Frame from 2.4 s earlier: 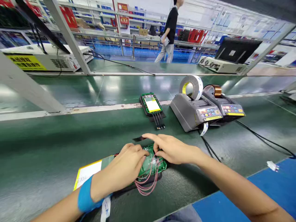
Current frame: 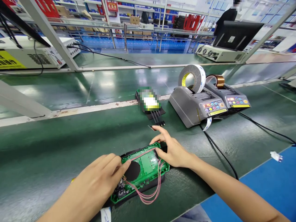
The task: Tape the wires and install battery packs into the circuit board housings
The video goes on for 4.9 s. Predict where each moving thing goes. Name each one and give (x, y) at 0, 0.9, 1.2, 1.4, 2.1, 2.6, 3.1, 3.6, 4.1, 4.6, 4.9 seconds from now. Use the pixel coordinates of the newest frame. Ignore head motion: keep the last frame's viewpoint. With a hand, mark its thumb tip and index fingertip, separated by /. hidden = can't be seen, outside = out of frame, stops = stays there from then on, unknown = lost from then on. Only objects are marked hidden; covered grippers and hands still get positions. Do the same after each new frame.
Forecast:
black double-sided tape strip: (152, 128) (143, 128) (143, 127) (141, 132) (142, 159) (140, 147) (160, 154) (145, 146) (155, 150) (156, 164) (158, 171)
left hand: (113, 173)/(129, 168) (123, 168)/(132, 160) (130, 175)/(135, 157) (140, 199)/(135, 159) (139, 199)/(134, 159) (137, 197)/(135, 158) (143, 195)/(140, 165) (124, 182)/(133, 182) (121, 191)/(130, 186) (120, 194)/(133, 192) (120, 193)/(139, 188)
right hand: (158, 150)/(153, 126) (160, 149)/(146, 129) (159, 149)/(146, 129) (157, 150)/(144, 131) (147, 155)/(145, 155) (148, 145)/(139, 142) (167, 160)/(159, 151) (161, 168)/(147, 149) (166, 175)/(154, 150) (171, 182)/(157, 161) (170, 180)/(157, 167)

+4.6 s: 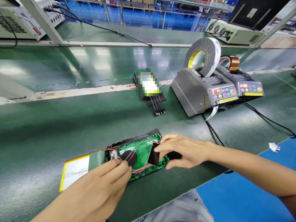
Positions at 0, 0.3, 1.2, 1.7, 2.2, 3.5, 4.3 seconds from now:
black double-sided tape strip: (154, 154) (156, 161) (151, 160) (142, 161) (142, 171) (136, 160) (138, 160)
left hand: (115, 183)/(128, 179) (114, 182)/(135, 176) (111, 187)/(134, 178) (118, 186)/(138, 173) (118, 184)/(138, 173) (122, 185)/(134, 175) (120, 184)/(132, 175)
right hand: (169, 172)/(155, 151) (168, 169)/(155, 157) (167, 168)/(151, 154) (163, 173)/(144, 155) (148, 163)/(152, 162) (140, 172)/(128, 146) (137, 141)/(131, 135)

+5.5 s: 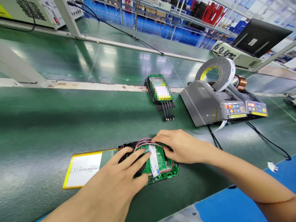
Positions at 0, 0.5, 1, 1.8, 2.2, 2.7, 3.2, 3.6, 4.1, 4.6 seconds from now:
white tape backing paper: hidden hidden hidden hidden hidden hidden hidden hidden (156, 164) (154, 149)
left hand: (137, 195)/(143, 182) (143, 188)/(144, 181) (138, 190)/(150, 173) (147, 175)/(156, 173) (142, 173)/(155, 177) (146, 179)/(155, 176) (143, 176)/(153, 175) (143, 175)/(151, 177) (143, 170)/(150, 175) unknown
right hand: (166, 148)/(152, 143) (159, 147)/(153, 143) (149, 150)/(153, 143) (154, 151)/(152, 153) (149, 149)/(154, 152) (149, 150)/(151, 153) (152, 151)/(153, 152) (152, 157)/(154, 158) (155, 163)/(155, 166) (161, 154)/(161, 156)

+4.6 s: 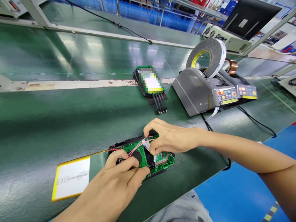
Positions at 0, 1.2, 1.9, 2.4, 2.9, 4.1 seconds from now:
green circuit board housing with wires: (142, 158) (151, 156) (144, 162) (144, 160) (147, 160) (143, 161)
white tape backing paper: (148, 145) (173, 112) (180, 119) stops
right hand: (155, 150)/(156, 151) (181, 113)/(180, 113) (161, 147)/(155, 134) (163, 139)/(155, 135) (163, 139)/(158, 136) (154, 158)/(146, 145)

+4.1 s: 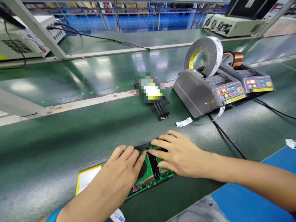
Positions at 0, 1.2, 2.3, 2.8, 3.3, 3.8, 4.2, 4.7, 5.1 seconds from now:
green circuit board housing with wires: (147, 169) (148, 169) (143, 173) (126, 190) (128, 183) (123, 188) (126, 185) (132, 184) (133, 182)
silver battery pack with yellow edges: (89, 179) (89, 179) (86, 190) (106, 190) (138, 189) (148, 178) (148, 176) (153, 175) (160, 173)
left hand: (130, 169)/(144, 156) (132, 170)/(141, 158) (76, 196)/(87, 167) unknown
right hand: (157, 166)/(150, 152) (157, 168)/(150, 152) (157, 169)/(149, 154) (120, 212)/(100, 157) (130, 219)/(124, 166) (142, 207)/(137, 157) (143, 203)/(141, 152) (153, 203)/(149, 150) (163, 200)/(157, 149)

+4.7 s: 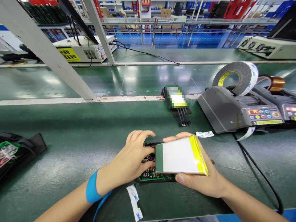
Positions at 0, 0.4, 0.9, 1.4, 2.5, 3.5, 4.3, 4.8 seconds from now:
green circuit board housing with wires: (152, 168) (153, 167) (154, 164) (155, 162) (156, 163) (161, 164) stops
silver battery pack with yellow edges: (180, 157) (184, 160) (184, 160) (185, 161) (182, 161) (171, 162) (171, 165) (171, 165)
left hand: (151, 159)/(152, 161) (150, 149)/(149, 152) (149, 155)/(156, 159) (149, 167)/(151, 170) (148, 169)/(152, 154) (146, 167)/(151, 152) (147, 164)/(150, 147) (150, 159)/(150, 144)
right hand: (176, 179)/(178, 139) (183, 182)/(182, 142) (187, 185)/(188, 146) (187, 185)/(188, 147) (184, 188)/(185, 150) (171, 175)/(167, 153) (170, 179)/(168, 156) (169, 179)/(167, 157)

